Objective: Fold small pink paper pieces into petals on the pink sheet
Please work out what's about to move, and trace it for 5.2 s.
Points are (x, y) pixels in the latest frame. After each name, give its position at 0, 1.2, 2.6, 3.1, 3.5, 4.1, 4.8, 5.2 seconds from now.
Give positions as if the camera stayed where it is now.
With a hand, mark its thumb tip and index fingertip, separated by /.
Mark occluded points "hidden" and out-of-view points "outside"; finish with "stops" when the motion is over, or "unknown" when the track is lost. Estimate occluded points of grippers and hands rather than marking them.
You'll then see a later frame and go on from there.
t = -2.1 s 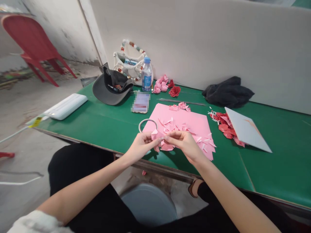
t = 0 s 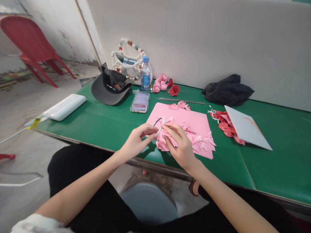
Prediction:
thin white tape roll: (157, 127) (149, 125) (146, 125) (146, 125) (146, 125) (146, 125) (146, 125) (150, 125)
folded pink paper petal: (162, 145) (162, 145) (153, 139) (155, 140) (155, 141) (155, 143) hidden hidden
left hand: (158, 136)/(159, 132) (149, 126)/(151, 127) (159, 134)/(158, 136) (159, 136)/(160, 137) (159, 136)/(161, 136) (160, 137)/(161, 137) (154, 136)/(157, 134) (150, 131)/(154, 130)
right hand: (167, 137)/(161, 125) (167, 143)/(158, 144) (167, 130)/(168, 123) (163, 134)/(163, 133) (163, 134)/(163, 133) (161, 136)/(163, 135) (168, 133)/(167, 132) (172, 132)/(169, 131)

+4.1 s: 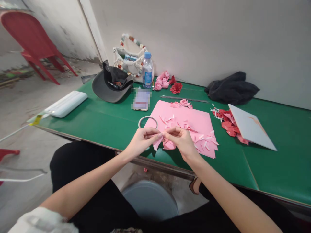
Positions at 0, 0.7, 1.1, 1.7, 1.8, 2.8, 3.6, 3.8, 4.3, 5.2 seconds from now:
thin white tape roll: (148, 124) (148, 124) (152, 123) (160, 125) (159, 124) (160, 127) (158, 128) (158, 128) (157, 128) (146, 123)
left hand: (163, 136)/(163, 136) (156, 134)/(159, 132) (152, 129)/(156, 128) (159, 132)/(160, 134) (159, 132)/(160, 133) (162, 136)/(163, 133) (161, 135)/(163, 134) (161, 135)/(163, 135) (161, 135)/(163, 136) (154, 132)/(156, 133)
right hand: (163, 134)/(165, 134) (171, 131)/(169, 131) (174, 131)/(171, 129) (175, 132)/(171, 124) (174, 131)/(171, 124) (171, 129)/(168, 129) (168, 133)/(165, 134) (168, 134)/(165, 132) (167, 135)/(165, 132) (176, 105)/(176, 91)

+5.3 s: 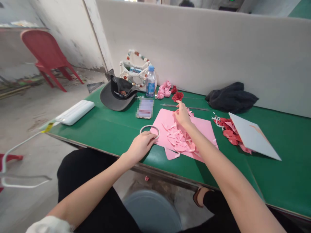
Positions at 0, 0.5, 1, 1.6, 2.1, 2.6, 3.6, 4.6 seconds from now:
left hand: (157, 140)/(158, 140) (153, 135)/(157, 134) (163, 139)/(165, 137) (164, 142)/(167, 141) (163, 139)/(167, 138) (167, 144)/(163, 146) (169, 145)/(167, 150) (169, 146)/(166, 150)
right hand: (177, 113)/(175, 102) (172, 120)/(176, 107) (171, 142)/(171, 131) (162, 150)/(164, 137) (171, 141)/(175, 127) (171, 140)/(177, 129) (168, 144)/(172, 132) (168, 145)/(169, 132)

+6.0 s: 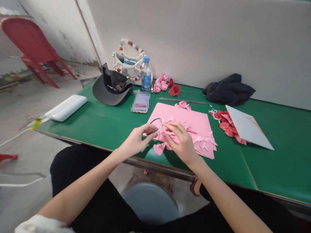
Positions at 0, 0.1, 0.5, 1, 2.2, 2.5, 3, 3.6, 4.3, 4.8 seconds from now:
thin white tape roll: (155, 127) (157, 128) (159, 128) (159, 128) (139, 115) (142, 126) stops
folded pink paper petal: (159, 149) (159, 149) (159, 149) (159, 149) (159, 149) (156, 150) (154, 143) stops
left hand: (158, 134)/(160, 132) (159, 136)/(161, 133) (159, 135)/(161, 131) (160, 137)/(162, 133) (144, 121)/(146, 121) (150, 132)/(152, 133) (160, 139)/(161, 140) (160, 136)/(161, 137) stops
right hand: (166, 135)/(162, 125) (166, 136)/(161, 125) (167, 138)/(160, 130) (166, 138)/(160, 134) (164, 146)/(157, 137) (159, 147)/(147, 139) (164, 136)/(168, 120) (162, 136)/(167, 124) (164, 134)/(170, 125) (165, 133)/(170, 126)

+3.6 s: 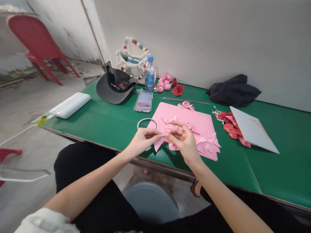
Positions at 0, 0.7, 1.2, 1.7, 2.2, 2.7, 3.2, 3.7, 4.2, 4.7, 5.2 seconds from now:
thin white tape roll: (147, 126) (147, 126) (147, 126) (147, 126) (147, 126) (148, 126) (144, 125) (148, 119) (162, 127) (163, 130) (159, 128)
folded pink paper petal: (159, 142) (160, 143) (158, 143) (159, 144) (155, 141) (146, 140) stops
left hand: (164, 137)/(165, 137) (164, 138)/(165, 139) (163, 137)/(164, 137) (164, 138)/(164, 140) (159, 137)/(162, 139) (144, 132)/(148, 134) (147, 132)/(146, 132) (145, 124)/(146, 123) (165, 136)/(166, 134) stops
right hand: (167, 136)/(172, 124) (168, 135)/(174, 125) (169, 133)/(174, 126) (168, 135)/(167, 129) (173, 132)/(170, 129) (174, 132)/(170, 130) (172, 134)/(168, 130) (172, 134)/(168, 127) (172, 135)/(170, 123) (172, 134)/(172, 129) (172, 137)/(169, 139)

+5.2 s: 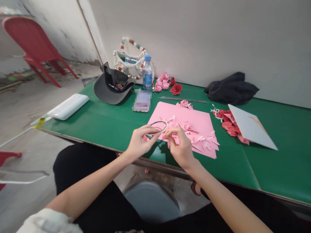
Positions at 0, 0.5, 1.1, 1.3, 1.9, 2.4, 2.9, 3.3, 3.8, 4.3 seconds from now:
thin white tape roll: (157, 127) (146, 118) (152, 128) stops
folded pink paper petal: (144, 140) (144, 140) (156, 132) (160, 129) (154, 130) (155, 130) (154, 131) stops
left hand: (161, 134)/(163, 133) (151, 125)/(152, 123) (159, 135)/(162, 133) (161, 136)/(163, 126) (159, 132)/(161, 133) (160, 133)/(158, 138) (161, 135)/(158, 138) (162, 135)/(158, 140) (162, 134)/(159, 140) (161, 135)/(152, 141)
right hand: (170, 136)/(167, 138) (170, 145)/(168, 154) (166, 131)/(160, 120) (167, 130)/(162, 121) (165, 129)/(170, 122) (165, 131)/(170, 123) (168, 130)/(171, 119) (166, 132)/(169, 122) stops

